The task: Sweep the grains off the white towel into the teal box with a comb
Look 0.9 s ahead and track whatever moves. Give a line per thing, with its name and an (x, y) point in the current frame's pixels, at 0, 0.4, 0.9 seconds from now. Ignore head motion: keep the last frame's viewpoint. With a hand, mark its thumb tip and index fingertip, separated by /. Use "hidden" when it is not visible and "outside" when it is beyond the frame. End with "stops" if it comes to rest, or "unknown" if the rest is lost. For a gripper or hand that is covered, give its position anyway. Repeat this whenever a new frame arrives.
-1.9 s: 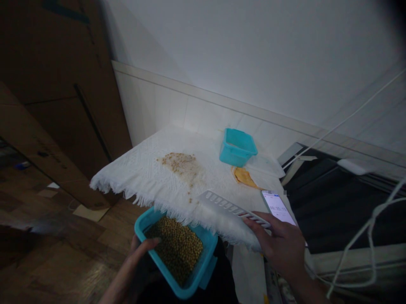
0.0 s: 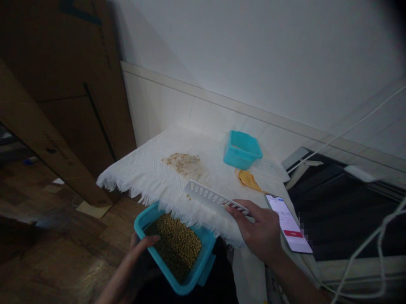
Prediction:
white plastic comb: (216, 199) (212, 215) (211, 175)
right hand: (230, 203)/(227, 207) (229, 217)/(224, 220) (220, 177)/(224, 176)

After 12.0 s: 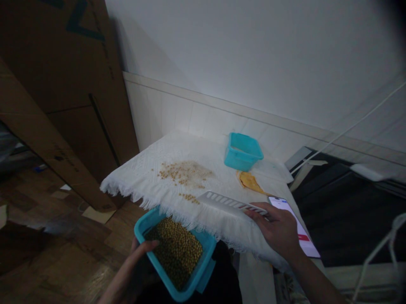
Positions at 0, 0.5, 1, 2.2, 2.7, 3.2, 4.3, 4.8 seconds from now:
white plastic comb: (232, 206) (226, 219) (226, 204) (220, 199) (213, 213) (210, 208) (229, 196) (225, 215)
right hand: (247, 206)/(243, 210) (241, 220)/(235, 221) (241, 206)/(237, 208) (234, 200)/(230, 203) (227, 209)/(224, 214) (224, 205)/(221, 210) (244, 200)/(240, 200) (240, 210)/(236, 211)

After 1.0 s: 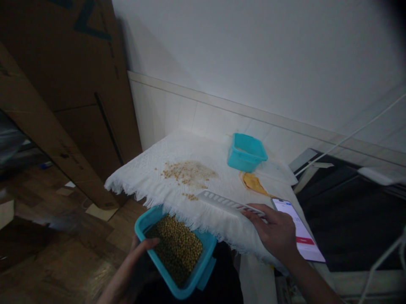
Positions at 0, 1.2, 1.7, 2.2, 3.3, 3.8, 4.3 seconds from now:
white plastic comb: (230, 205) (224, 200) (217, 214) (213, 209) (233, 197) (229, 215) (236, 185)
teal box of beans: (176, 249) (171, 246) (169, 244) hidden (171, 245) stops
right hand: (246, 208)/(241, 210) (238, 201)/(234, 204) (231, 210)/(228, 215) (229, 206)/(224, 210) (248, 201)/(243, 201) (244, 211)/(239, 212) (249, 187)/(249, 186)

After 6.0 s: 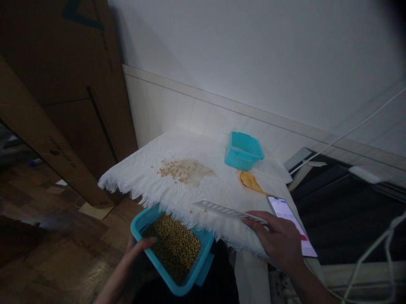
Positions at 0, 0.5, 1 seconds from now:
white plastic comb: (228, 212) (211, 187) (195, 184)
right hand: (245, 216)/(240, 219) (224, 195)/(221, 197) (208, 190)/(204, 192)

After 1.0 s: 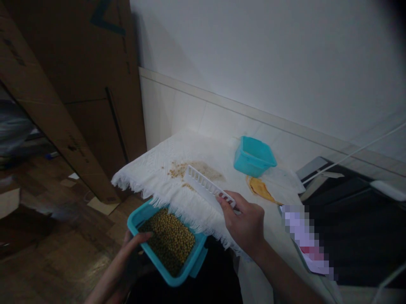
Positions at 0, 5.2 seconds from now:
white plastic comb: (208, 187) (160, 166)
right hand: (221, 195)/(216, 196) (170, 172)/(168, 172)

